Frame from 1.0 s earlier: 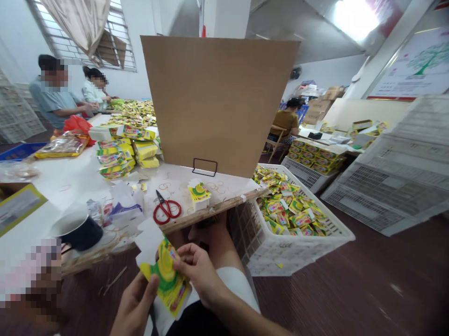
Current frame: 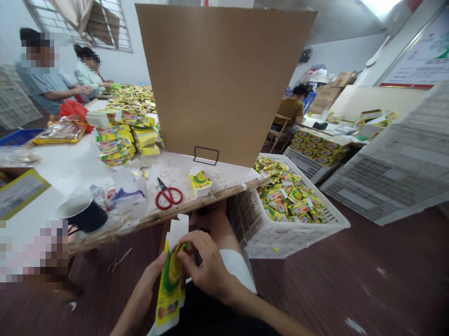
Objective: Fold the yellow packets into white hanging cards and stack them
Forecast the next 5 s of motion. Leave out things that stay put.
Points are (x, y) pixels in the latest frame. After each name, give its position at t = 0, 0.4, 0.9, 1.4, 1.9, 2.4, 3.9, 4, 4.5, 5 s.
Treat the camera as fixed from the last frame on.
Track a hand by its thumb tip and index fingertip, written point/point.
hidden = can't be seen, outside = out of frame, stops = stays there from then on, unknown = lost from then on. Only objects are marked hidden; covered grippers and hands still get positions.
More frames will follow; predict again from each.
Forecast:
yellow packet with white flap: (173, 277) (162, 290) (174, 262) (193, 273) (186, 280) (185, 279) (198, 272) (242, 212) hidden hidden
left hand: (169, 251)/(186, 256) (169, 255)/(182, 266) (179, 258)/(175, 245) (186, 271)/(180, 244) (184, 270)/(182, 246) (184, 272)/(181, 242) (186, 259)/(184, 241) (184, 256)/(176, 236) (183, 256)/(182, 244) (178, 253)/(177, 242)
right hand: (183, 254)/(179, 243) (181, 252)/(182, 251) (180, 255)/(177, 253) (196, 249)/(188, 244) (194, 251)/(186, 243) (189, 263)/(187, 241) (208, 236)/(208, 236) (253, 206)/(251, 206) (200, 183)/(208, 178) (205, 178)/(211, 173)

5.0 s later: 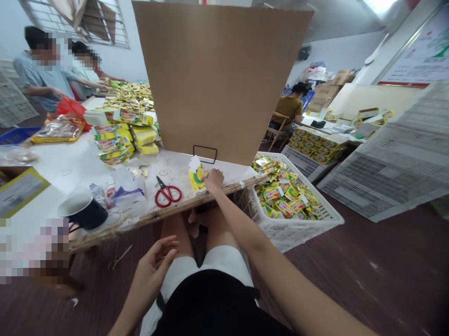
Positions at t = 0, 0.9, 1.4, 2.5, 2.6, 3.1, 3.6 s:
yellow packet with white flap: (198, 176) (166, 246) (173, 253) (181, 265) (180, 265) (239, 202) hidden
left hand: (177, 248)/(176, 239) (169, 247)/(171, 237) (172, 254)/(166, 235) (180, 260)/(177, 236) (179, 259)/(176, 237) (186, 255)/(173, 229) (182, 257)/(180, 241)
right hand: (204, 177)/(209, 172) (175, 245)/(177, 243) (182, 247)/(179, 226) (184, 253)/(183, 234) (185, 250)/(183, 232) (241, 203)/(238, 198) (251, 214)/(250, 214)

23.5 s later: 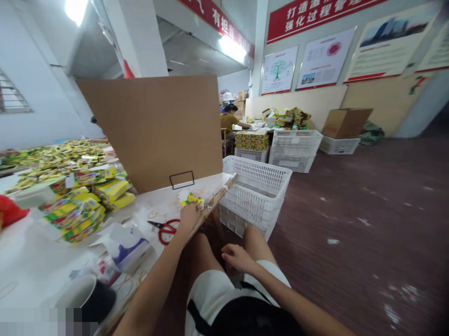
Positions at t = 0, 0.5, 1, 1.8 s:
yellow packet with white flap: (191, 200) (201, 203) (218, 235) (217, 249)
left hand: (203, 205)/(200, 203) (197, 215)/(201, 208) (213, 239)/(212, 222) (217, 251)/(199, 237)
right hand: (224, 254)/(221, 252) (229, 218)/(218, 227) (231, 239)/(229, 240) (226, 252)/(225, 244)

